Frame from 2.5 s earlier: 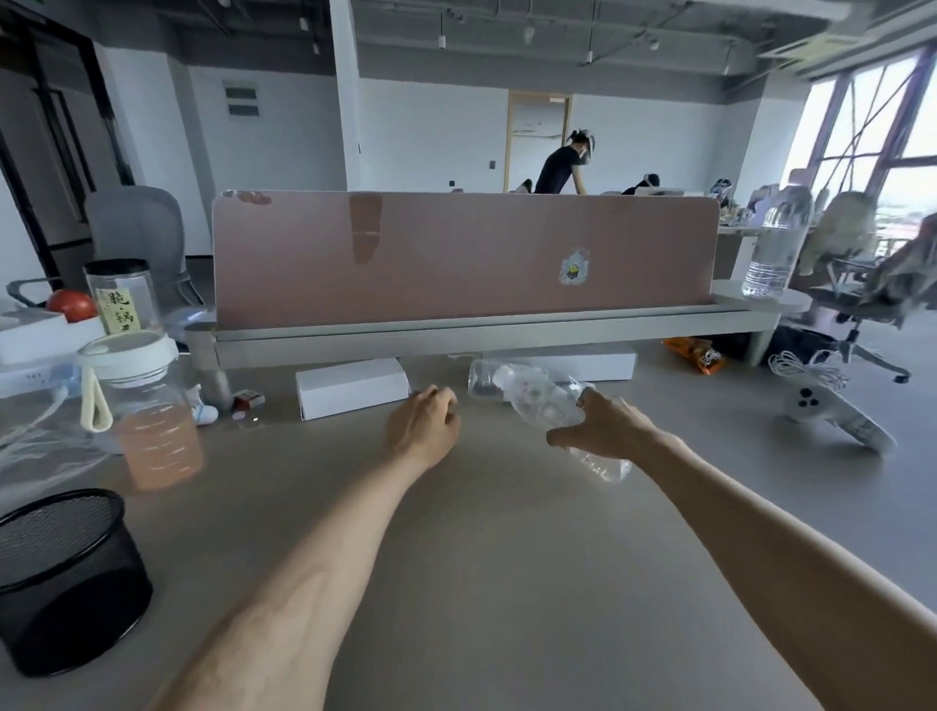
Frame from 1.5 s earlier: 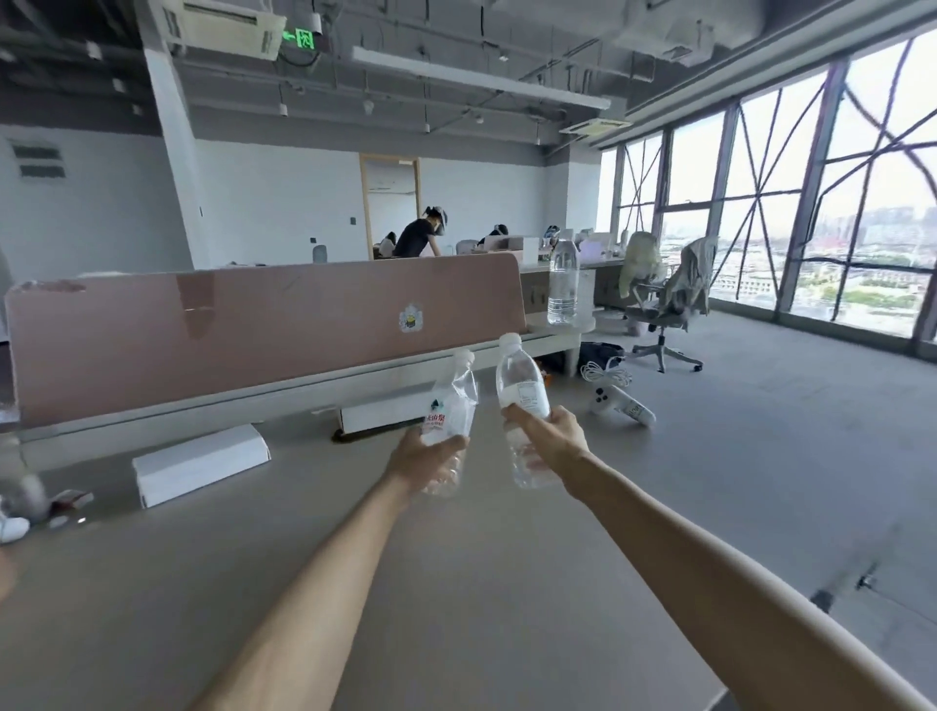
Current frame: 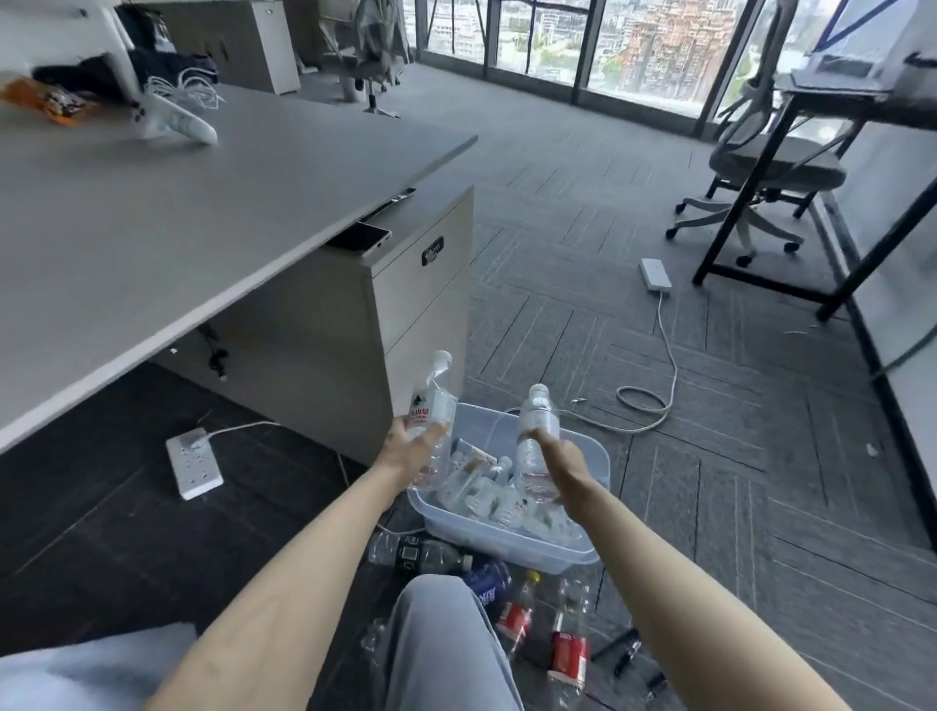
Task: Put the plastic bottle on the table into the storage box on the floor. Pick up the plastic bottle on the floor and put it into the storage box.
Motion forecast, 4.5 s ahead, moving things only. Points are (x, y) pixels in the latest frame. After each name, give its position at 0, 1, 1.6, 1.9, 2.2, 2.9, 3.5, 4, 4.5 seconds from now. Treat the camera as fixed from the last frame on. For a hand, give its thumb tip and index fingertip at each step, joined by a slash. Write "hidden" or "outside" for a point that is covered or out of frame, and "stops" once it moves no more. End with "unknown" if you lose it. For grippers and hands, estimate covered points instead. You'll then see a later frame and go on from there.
clear water bottle with white cap: (537, 443) (539, 499) stops
crumpled clear water bottle: (430, 419) (495, 478) stops
clear bottle with white label: hidden hidden hidden outside outside outside outside (515, 669) (505, 665)
red-label bottle with black cap: hidden hidden hidden (408, 662) (408, 662) (408, 662) (408, 662) (407, 683) (418, 673)
left hand: (445, 419)/(416, 421) (499, 462)/(462, 447) (440, 456)/(422, 452) (379, 513)/(367, 503) (388, 600)/(384, 596) (351, 690)/(354, 679) (339, 683)/(344, 670) (399, 695)/(412, 653) (439, 680)/(413, 670)
right hand: (526, 431)/(535, 447) (600, 471)/(596, 478) (549, 456)/(539, 461) (490, 510)/(477, 522) (501, 601)/(499, 633) outside/(435, 694) outside (488, 653)/(507, 651) (486, 636)/(506, 641)

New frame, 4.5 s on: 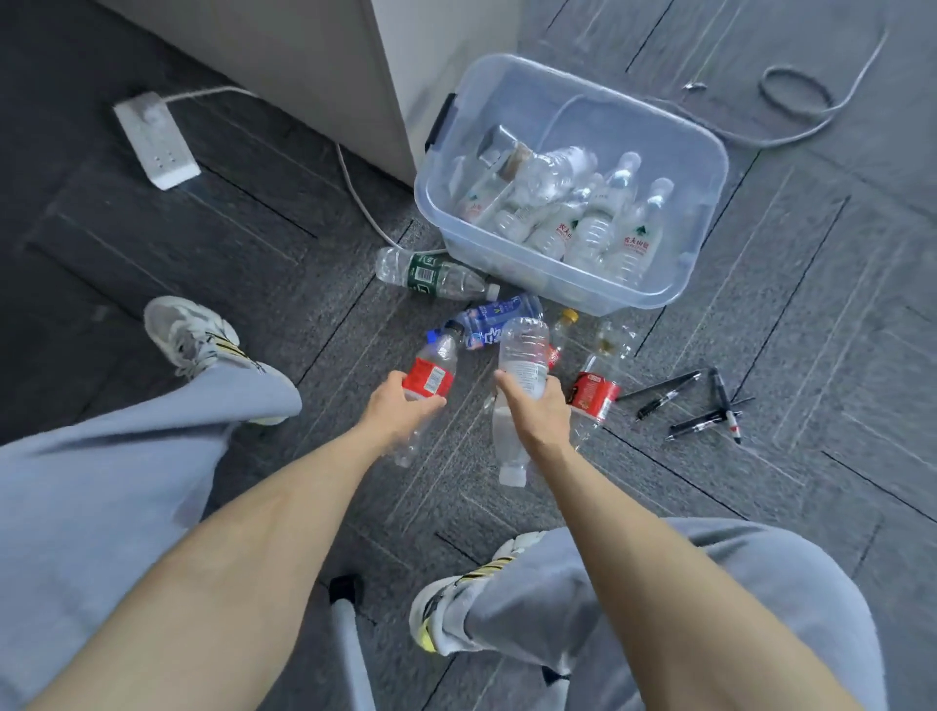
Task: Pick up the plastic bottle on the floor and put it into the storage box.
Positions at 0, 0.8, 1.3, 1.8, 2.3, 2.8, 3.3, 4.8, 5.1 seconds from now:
clear bottle with white label: (520, 396) (601, 340) (603, 319) (572, 189) stops
red-label bottle with black cap: (425, 390) (470, 143) (474, 157) stops
blue drink bottle: (490, 320) (490, 320) (490, 320) (490, 320) (490, 320) (500, 318) (476, 367) (554, 239) (608, 195)
cola bottle with yellow cap: (555, 344) (555, 344) (555, 344) (555, 344) (555, 344) (555, 344) (555, 344) (731, 313) (779, 312)
left hand: (443, 401)/(417, 388) (510, 128)/(425, 73) (483, 259)/(470, 234) (396, 209)/(398, 202) (462, 313)/(461, 310) (497, 333)/(481, 311) (480, 391)/(453, 356) (624, 291)/(566, 251) (696, 217)/(629, 207)
right hand: (499, 370)/(524, 376) (609, 311)/(615, 315) (601, 278)/(608, 293) (612, 213)/(618, 225) (574, 338)/(564, 341) (567, 344)/(584, 348) (551, 376)/(563, 380) (696, 340)/(831, 244) (770, 308)/(896, 256)

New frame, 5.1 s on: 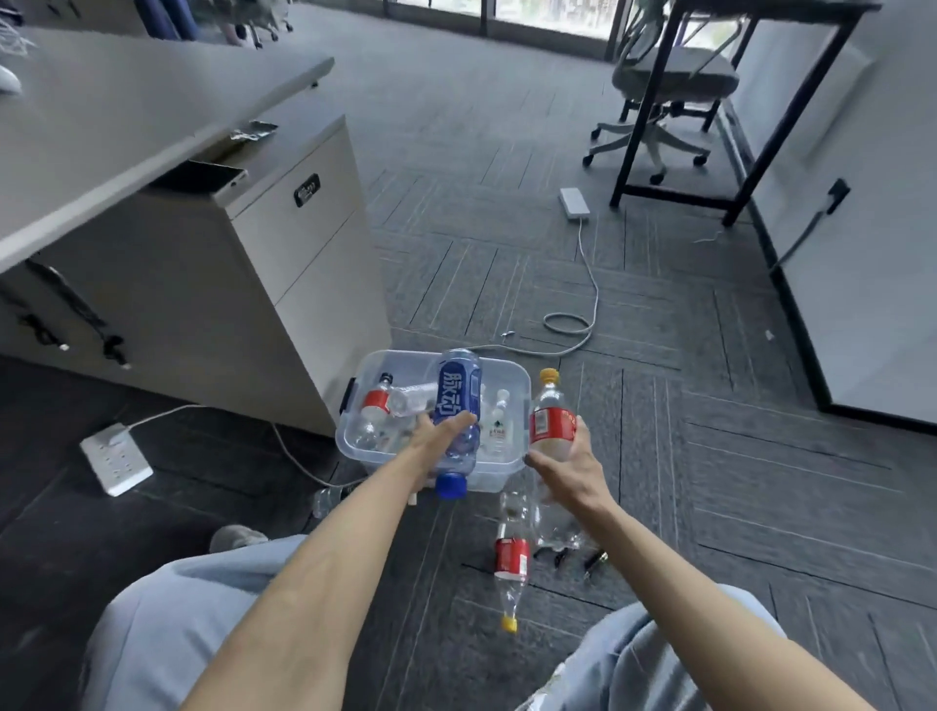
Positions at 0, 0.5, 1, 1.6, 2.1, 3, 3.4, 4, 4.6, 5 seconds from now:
blue drink bottle: (455, 413) (500, 411) stops
cola bottle with yellow cap: (553, 452) (586, 476) (501, 424) (465, 411) stops
cola bottle with yellow cap: (511, 559) (511, 559) (511, 559) (511, 559) (511, 559) (479, 563) (495, 578) (488, 539) (502, 494) (492, 482)
green-label water bottle: (331, 501) (331, 501) (331, 501) (331, 501) (331, 501) (362, 497) (389, 552) (379, 552) (387, 418) (395, 424)
left hand: (478, 419)/(455, 420) (506, 410)/(476, 407) (437, 444)/(435, 449) (404, 481)/(405, 479) (389, 530)/(389, 529) (379, 522)/(368, 481) (410, 547)/(389, 531) (408, 518)/(373, 511) (401, 400)/(376, 393) (398, 408)/(376, 390)
right hand: (523, 451)/(572, 412) (564, 460)/(606, 430) (485, 415)/(507, 401) (487, 474)/(493, 476) (497, 532)/(520, 533) (465, 544)/(469, 554) (475, 548)/(499, 559) (465, 528)/(496, 530) (482, 474)/(491, 488) (470, 462)/(485, 466)

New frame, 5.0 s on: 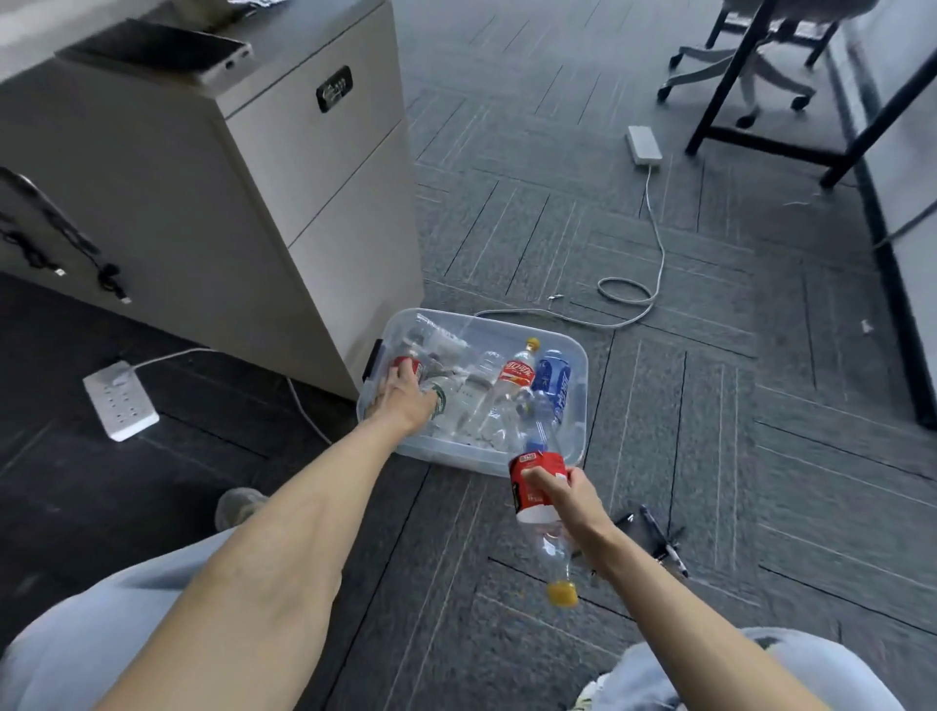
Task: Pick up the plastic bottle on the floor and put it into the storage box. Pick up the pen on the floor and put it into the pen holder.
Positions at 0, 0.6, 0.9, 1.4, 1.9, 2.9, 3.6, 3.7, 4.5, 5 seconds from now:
cola bottle with yellow cap: (539, 485) (515, 419) (487, 360) (467, 390) stops
pair of black pens: (606, 540) (606, 540) (606, 540) (606, 540) (606, 540) (606, 540) (606, 540) (606, 540) (611, 532) (634, 532)
bunch of black and silver pens: (663, 544) (663, 544) (663, 544) (663, 544) (663, 544) (663, 544) (664, 555) (665, 557) (687, 583) (726, 587)
left hand: (434, 388)/(407, 362) (402, 417)/(387, 395) (374, 389)/(361, 377) (412, 432)/(404, 422) (597, 584)/(578, 562) (626, 567)/(613, 562) (609, 577)/(608, 579) (606, 582)/(606, 589) (620, 536)/(601, 525) (648, 515)/(647, 533)
right hand: (524, 472)/(538, 472) (501, 411)/(499, 425) (479, 350)/(498, 358) (534, 453)/(527, 448) (713, 608)/(694, 578) (696, 565)/(699, 564) (702, 552)/(707, 564) (684, 559)/(696, 580) (684, 562)/(683, 585) (714, 575)/(721, 592)

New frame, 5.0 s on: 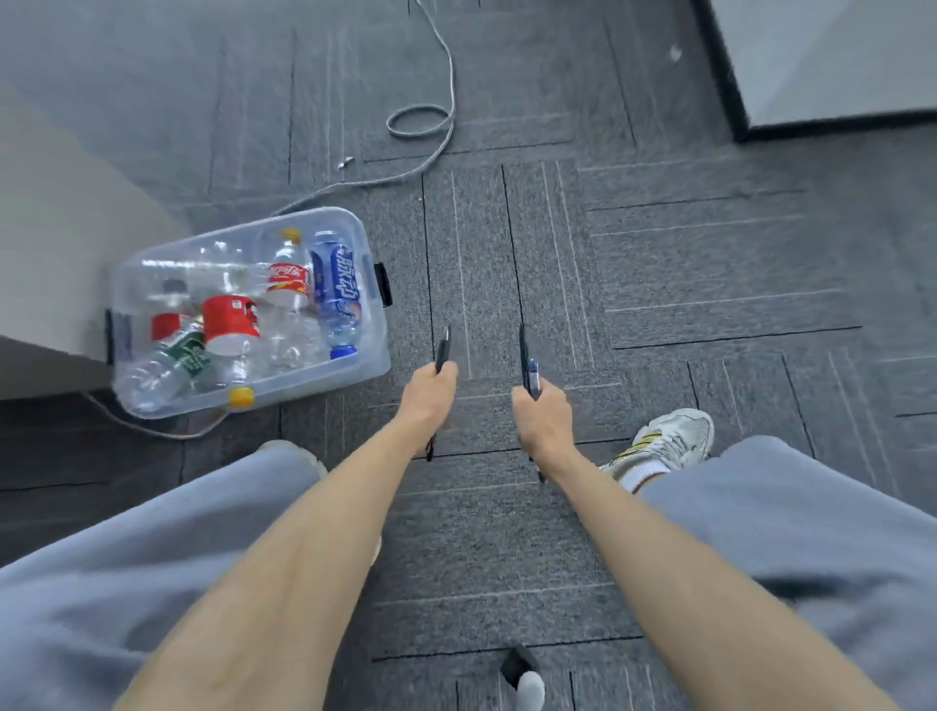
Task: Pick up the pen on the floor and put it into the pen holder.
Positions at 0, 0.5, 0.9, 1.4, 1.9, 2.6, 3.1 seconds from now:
pair of black pens: (438, 388) outside hidden hidden hidden hidden hidden
bunch of black and silver pens: (531, 399) outside hidden hidden hidden hidden hidden
left hand: (447, 366)/(447, 385) outside unknown
right hand: (518, 393)/(521, 407) outside unknown

